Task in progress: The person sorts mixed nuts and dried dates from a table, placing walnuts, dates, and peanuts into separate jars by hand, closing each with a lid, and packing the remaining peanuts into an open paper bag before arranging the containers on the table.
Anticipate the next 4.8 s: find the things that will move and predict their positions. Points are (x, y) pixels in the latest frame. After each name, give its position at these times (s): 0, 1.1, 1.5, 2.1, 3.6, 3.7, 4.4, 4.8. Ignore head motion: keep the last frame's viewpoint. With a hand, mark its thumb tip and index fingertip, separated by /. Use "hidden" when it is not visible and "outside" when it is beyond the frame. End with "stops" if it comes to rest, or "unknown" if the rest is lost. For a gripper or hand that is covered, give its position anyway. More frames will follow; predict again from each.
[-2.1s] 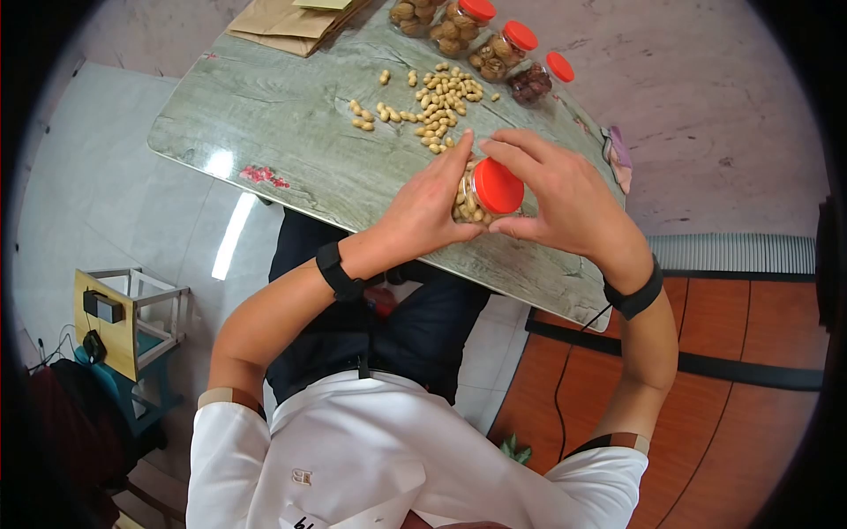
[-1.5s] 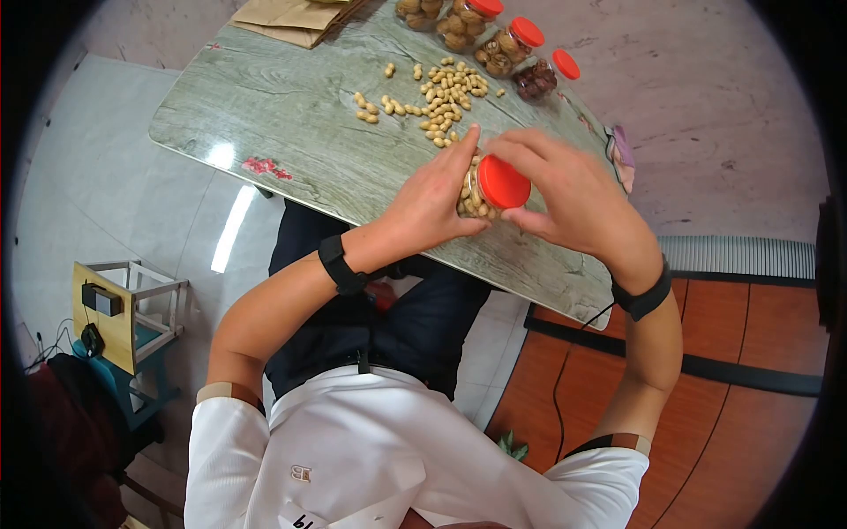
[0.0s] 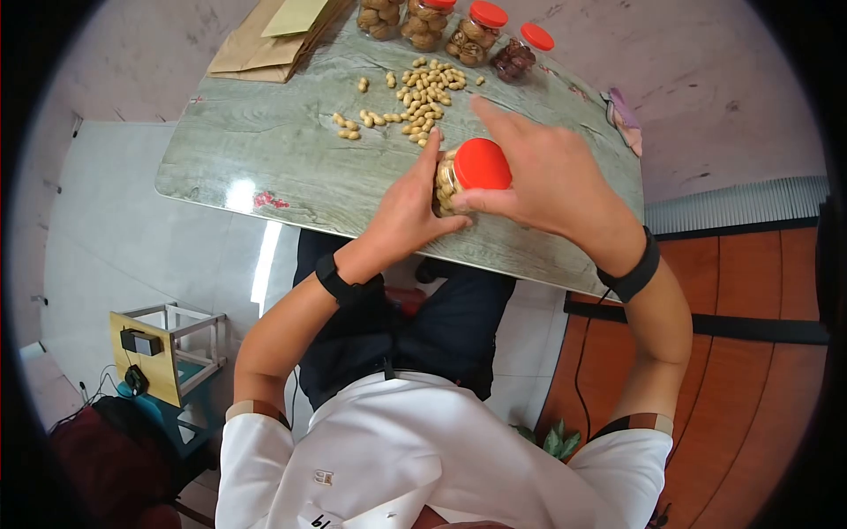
clear jar of peanuts: (451, 181) (554, 86) (559, 80) stops
red jar lid: (483, 165) (571, 64) (578, 62) stops
small yellow-brown paper bag: (296, 15) (296, 15) (296, 15) (307, 7) (345, 87) (360, 114) (454, 164) (440, 177)
left hand: (466, 224)/(432, 129) (406, 214)/(402, 148) (391, 198)/(375, 127) (325, 52)/(295, 3) (296, 60)/(334, 48) (303, 93)/(342, 80) (382, 169)/(364, 123) (462, 232)/(418, 133)
right hand: (486, 200)/(480, 110) (556, 81)/(581, 50) (555, 74)/(576, 54) (471, 96)/(483, 74) (461, 106)/(465, 84) (456, 121)/(461, 96) (522, 164)/(534, 155) (483, 175)/(497, 163)

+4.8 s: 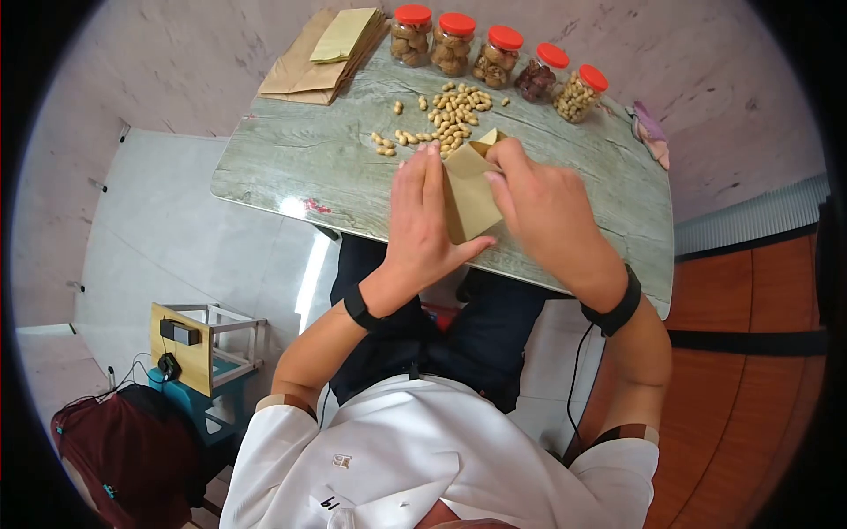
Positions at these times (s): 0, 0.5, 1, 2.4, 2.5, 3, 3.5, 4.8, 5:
small yellow-brown paper bag: (470, 192) (439, 195) (442, 210) (451, 200) (449, 198) (412, 170) (413, 172) (427, 159) (431, 158)
handful of peanuts: (458, 104) (458, 104) (458, 104) (458, 104) (458, 104) (458, 104) (458, 104) (467, 133) (472, 131)
left hand: (483, 236)/(435, 144) (452, 236)/(404, 147) (449, 250)/(437, 169) (442, 252)/(431, 158) (446, 252)/(426, 154) (430, 222)/(367, 136) (423, 227)/(352, 148) (425, 222)/(369, 138) (431, 216)/(374, 130)
right hand: (492, 179)/(504, 168) (474, 244)/(469, 214) (486, 237)/(471, 229) (484, 251)/(483, 240) (480, 251)/(478, 241) (451, 210)/(451, 186) (488, 106)/(499, 87) (454, 128)/(457, 117) (454, 127)/(461, 119)

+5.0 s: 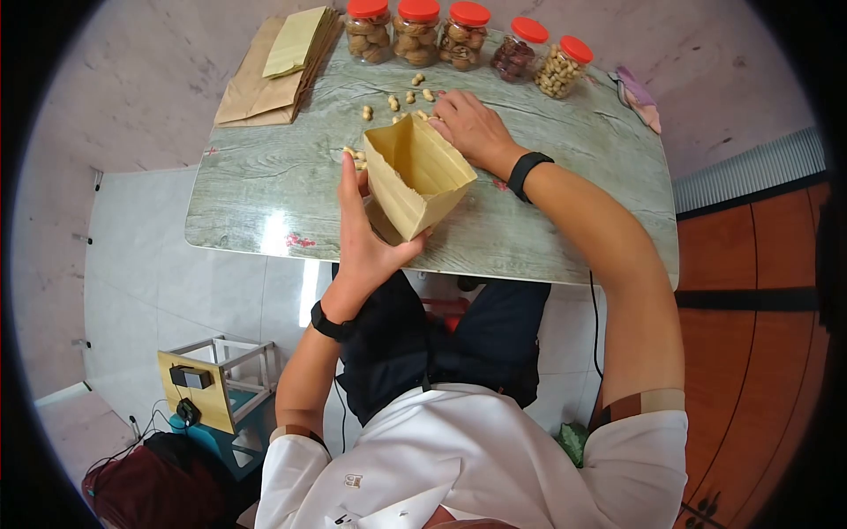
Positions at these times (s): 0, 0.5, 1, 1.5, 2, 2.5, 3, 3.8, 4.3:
small yellow-brown paper bag: (414, 180) (429, 187) (423, 182) (410, 194) (418, 189) (410, 201) (410, 198) stops
handful of peanuts: (451, 124) (456, 123) (470, 81) (413, 158) (405, 191) (399, 216) (400, 214) stops
handful of peanuts: hidden hidden (474, 140) (474, 140) (474, 140) (442, 136) (443, 129) stops
left hand: (423, 232)/(343, 151) (421, 235)/(350, 157) (419, 233)/(347, 154) (420, 233)/(349, 155) (415, 244)/(343, 162) (410, 249)/(338, 175) stops
right hand: (432, 125)/(439, 114) (432, 123)/(439, 115) (443, 82)/(450, 84) (403, 164)/(417, 154) (480, 117)/(503, 85) (433, 165)/(446, 117) (429, 137)/(439, 113) (433, 130)/(444, 111) (432, 131)/(440, 118)

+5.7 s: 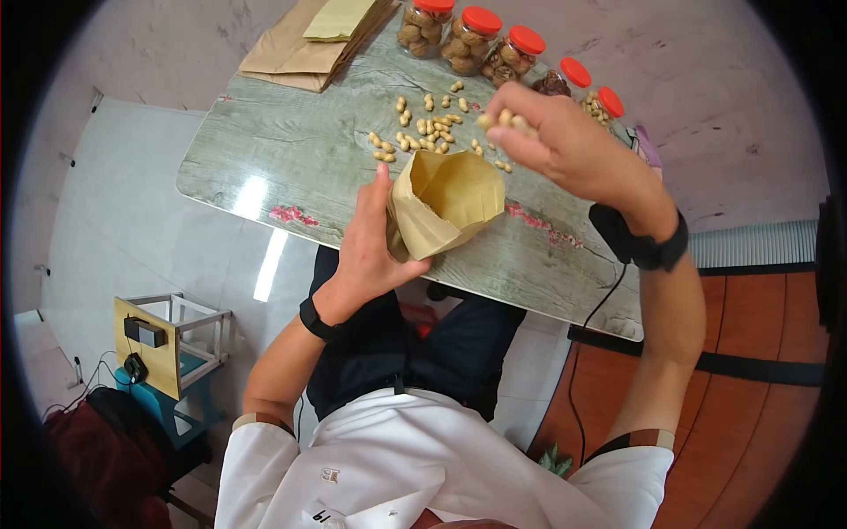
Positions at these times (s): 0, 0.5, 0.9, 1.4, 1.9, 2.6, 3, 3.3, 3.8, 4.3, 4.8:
small yellow-brown paper bag: (445, 201) (424, 210) (425, 193) (427, 191) (436, 203) (457, 218) (457, 218) (457, 219) (451, 220) (442, 215) (436, 195)
handful of peanuts: (506, 123) (431, 187) hidden hidden hidden hidden hidden hidden hidden hidden hidden
handful of peanuts: (416, 132) (416, 132) (416, 132) (416, 132) (416, 132) (401, 118) (416, 118) (419, 123) (428, 124) stops
left hand: (423, 249)/(380, 161) (421, 251)/(377, 159) (425, 248)/(376, 156) (433, 256)/(362, 165) (418, 260)/(365, 175) (418, 264)/(375, 175) (419, 264)/(376, 176) (418, 266)/(374, 177) (424, 268)/(373, 180) (419, 262)/(374, 181) (436, 269)/(360, 164)
right hand: (491, 135)/(492, 123) (432, 187)/(434, 172) (473, 218)/(480, 208) (466, 260)/(472, 236) (472, 101)/(472, 84) (378, 168)/(358, 146) (417, 132)/(402, 99) (410, 148)/(398, 111) (417, 148)/(411, 97) (417, 136)/(421, 124) (419, 136)/(422, 129)

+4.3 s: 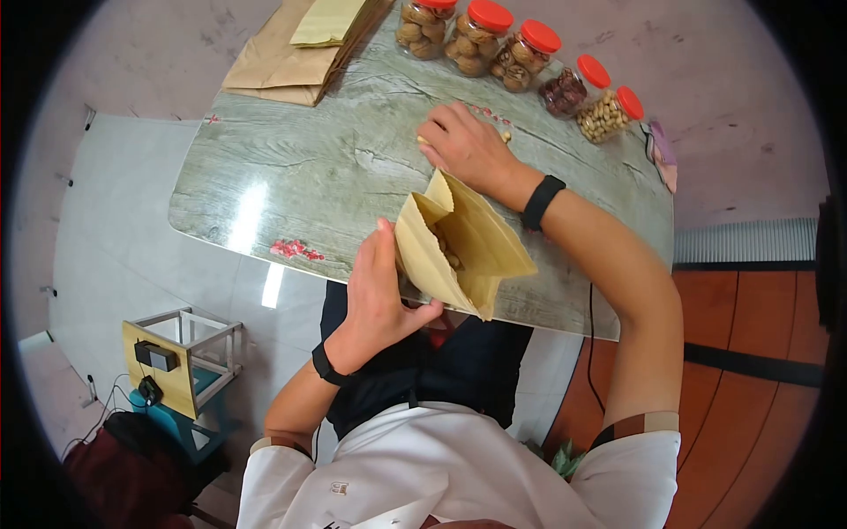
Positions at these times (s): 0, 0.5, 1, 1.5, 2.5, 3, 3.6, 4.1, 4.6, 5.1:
small yellow-brown paper bag: (458, 246) (455, 241) (468, 247) (464, 244) (442, 275) (460, 253) (455, 242) (453, 239) (459, 246) (463, 245)
handful of peanuts: (435, 142) (439, 143) (441, 141) (455, 125) (454, 231) hidden hidden hidden hidden hidden
handful of peanuts: hidden hidden hidden hidden hidden hidden (491, 152) (486, 141) (487, 152) (523, 86)
left hand: (434, 292)/(382, 217) (455, 311)/(366, 221) (400, 273)/(454, 251) (401, 260)/(423, 259) (412, 262)/(426, 244) (403, 262)/(432, 251) (387, 268)/(417, 259) (384, 261)/(416, 253) (397, 266)/(419, 263) (409, 261)/(429, 252)
right hand: (425, 151)/(429, 137) (427, 151)/(431, 143) (426, 161)/(425, 149) (443, 124)/(443, 113) (434, 232)/(443, 204) (475, 198)/(463, 176) (481, 190)/(513, 125) (469, 151)/(475, 130) (464, 152)/(477, 142) (494, 77)/(497, 83)

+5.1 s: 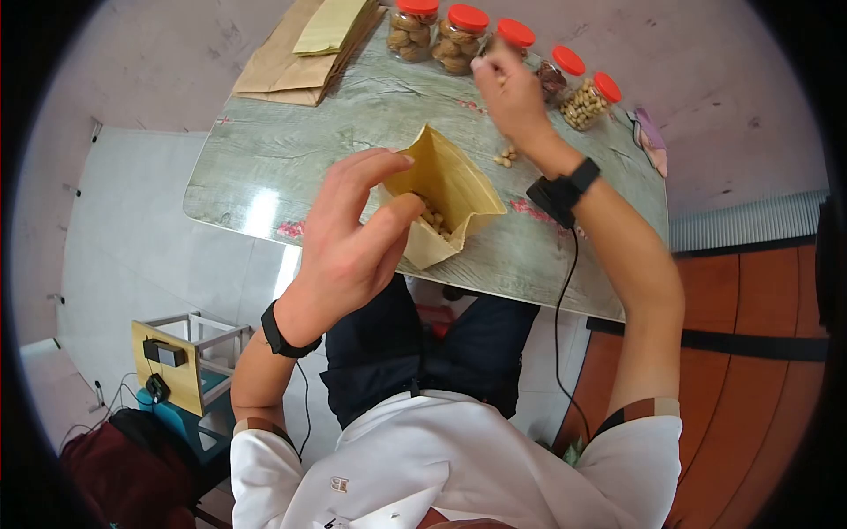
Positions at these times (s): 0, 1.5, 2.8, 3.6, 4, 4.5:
small yellow-brown paper bag: (441, 198) (453, 203) (437, 207) (412, 177) (374, 56) (376, 40)
left hand: (397, 219)/(410, 203) (397, 230)/(414, 221) (418, 258)/(328, 158) (398, 219)/(354, 138) (359, 112)/(305, 63) (447, 136)/(447, 79)
right hand: (469, 68)/(474, 74) (497, 165)/(502, 155) (472, 231)/(473, 134) (421, 128)/(441, 116) (376, 13)/(381, 3) (527, 3)/outside

